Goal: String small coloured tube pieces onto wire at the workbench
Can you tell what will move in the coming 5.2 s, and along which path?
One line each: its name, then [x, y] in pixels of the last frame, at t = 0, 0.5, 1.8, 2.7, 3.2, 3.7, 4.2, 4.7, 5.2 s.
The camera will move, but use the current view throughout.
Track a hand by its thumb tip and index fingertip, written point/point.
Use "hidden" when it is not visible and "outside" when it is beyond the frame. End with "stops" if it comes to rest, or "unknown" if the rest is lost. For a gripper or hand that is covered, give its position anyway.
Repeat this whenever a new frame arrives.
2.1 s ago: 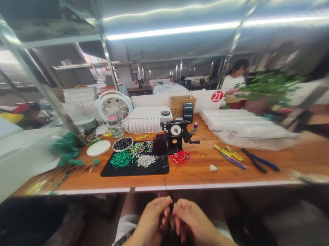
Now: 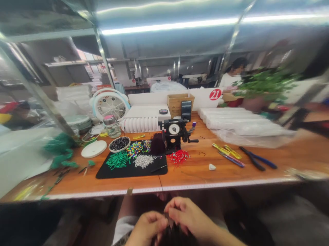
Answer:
thin dark wire with small coloured tube pieces: [167, 215] [194, 190] [186, 175] [169, 174] [170, 172] [171, 174] [156, 169] [155, 168] [177, 165]
left hand: [167, 219]/[162, 232] [184, 171]/[185, 164] [186, 174]/[178, 171] [169, 176]/[166, 183] [170, 171]/[171, 177] [175, 177]/[175, 184] [159, 175]/[157, 178] [158, 177]/[154, 178] [180, 171]/[177, 172]
right hand: [166, 210]/[166, 215] [189, 198]/[195, 208] [187, 174]/[189, 181] [171, 170]/[176, 179] [174, 166]/[177, 176] [169, 170]/[172, 181] [178, 149]/[178, 149] [175, 146]/[175, 151] [197, 147]/[199, 155]

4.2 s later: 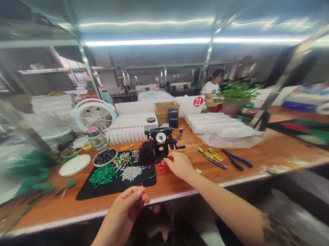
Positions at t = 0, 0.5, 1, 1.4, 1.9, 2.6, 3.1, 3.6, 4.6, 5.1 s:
thin dark wire with small coloured tube pieces: [144, 182] [143, 182] [164, 176] [167, 181] [164, 184] [162, 182] [162, 179] [163, 181] [164, 179] [162, 176]
left hand: [145, 191]/[144, 193] [144, 192]/[141, 194] [168, 182]/[165, 184] [169, 182]/[168, 185] [164, 186]/[165, 189] [167, 185]/[166, 192] [162, 182]/[160, 185] [163, 184]/[161, 186] [165, 182]/[166, 184] [162, 181]/[162, 180]
right hand: [167, 158]/[167, 158] [164, 155]/[164, 160] [183, 156]/[185, 163] [173, 203]/[168, 209] [171, 204]/[166, 207] [163, 179]/[164, 187] [165, 181]/[164, 185] [168, 183]/[165, 182] [164, 190]/[159, 194] [171, 175]/[170, 179]

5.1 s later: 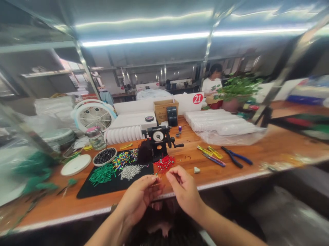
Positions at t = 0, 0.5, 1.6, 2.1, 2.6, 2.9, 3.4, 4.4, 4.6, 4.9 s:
thin dark wire with small coloured tube pieces: [158, 176] [157, 177] [156, 168] [153, 175] [155, 165] [148, 178] [152, 168] [147, 170] [147, 177] [148, 170]
left hand: [158, 180]/[158, 179] [157, 177]/[156, 183] [155, 170]/[156, 175] [153, 172]/[150, 178] [149, 180]/[155, 181] [149, 172]/[147, 178] [147, 180]/[154, 180] [146, 172]/[146, 177] [144, 171]/[144, 177] [142, 178]/[149, 176]
right hand: [167, 174]/[166, 178] [160, 179]/[158, 182] [161, 155]/[159, 155] [157, 182]/[158, 187] [153, 162]/[152, 168] [150, 180]/[154, 179] [152, 162]/[150, 167] [150, 164]/[152, 164] [149, 183]/[150, 189] [149, 163]/[147, 169]

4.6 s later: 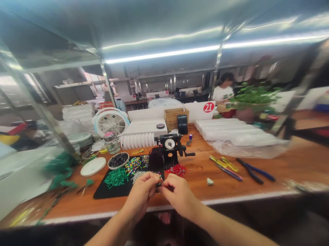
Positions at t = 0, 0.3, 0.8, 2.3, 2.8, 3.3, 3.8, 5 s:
thin dark wire with small coloured tube pieces: [160, 182] [161, 175] [158, 180] [162, 172] [167, 173] [166, 172] [166, 173] [170, 177]
left hand: [158, 176]/[158, 182] [156, 182]/[162, 181] [156, 175]/[155, 181] [166, 172]/[162, 176] [169, 177]/[164, 170] [167, 173]/[167, 172] [165, 170]/[164, 170] [170, 179]/[169, 182]
right hand: [162, 188]/[163, 194] [163, 168]/[161, 174] [159, 186]/[160, 191] [166, 173]/[163, 179] [168, 173]/[165, 177] [168, 174]/[164, 176] [169, 177]/[166, 182] [171, 177]/[172, 183]

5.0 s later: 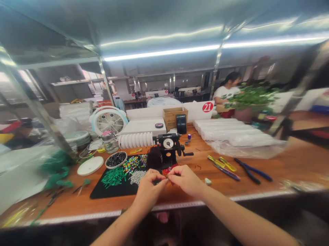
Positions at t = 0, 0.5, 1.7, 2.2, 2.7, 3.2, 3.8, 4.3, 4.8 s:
thin dark wire with small coloured tube pieces: [168, 178] [165, 180] [166, 177] [168, 176] [166, 179] [164, 177] [162, 179] [160, 178] [159, 178]
left hand: [167, 179]/[166, 183] [165, 177]/[163, 182] [160, 172]/[163, 172] [163, 172]/[166, 178] [166, 184]/[169, 182] [162, 179]/[162, 184] [161, 178]/[160, 185] [162, 181]/[161, 191] [163, 181]/[161, 191]
right hand: [169, 177]/[170, 184] [169, 184]/[167, 190] [170, 181]/[170, 186] [170, 177]/[169, 184] [168, 181]/[168, 187] [168, 173]/[168, 175] [170, 186]/[164, 187] [166, 175]/[160, 175] [163, 176]/[158, 184]

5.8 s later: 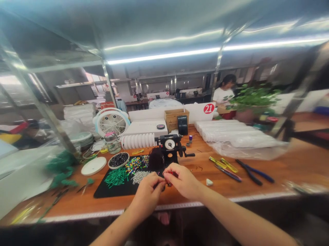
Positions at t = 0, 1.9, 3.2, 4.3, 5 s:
thin dark wire with small coloured tube pieces: [165, 179] [172, 178] [167, 216] [162, 199] [171, 204]
left hand: [164, 182]/[167, 189] [170, 172]/[171, 180] [178, 239]/outside [162, 191]/[159, 194] [173, 226]/[179, 232]
right hand: [165, 174]/[166, 178] [180, 164]/[180, 169] [171, 212]/[171, 220] [167, 214]/[172, 221] [172, 217]/[178, 217]

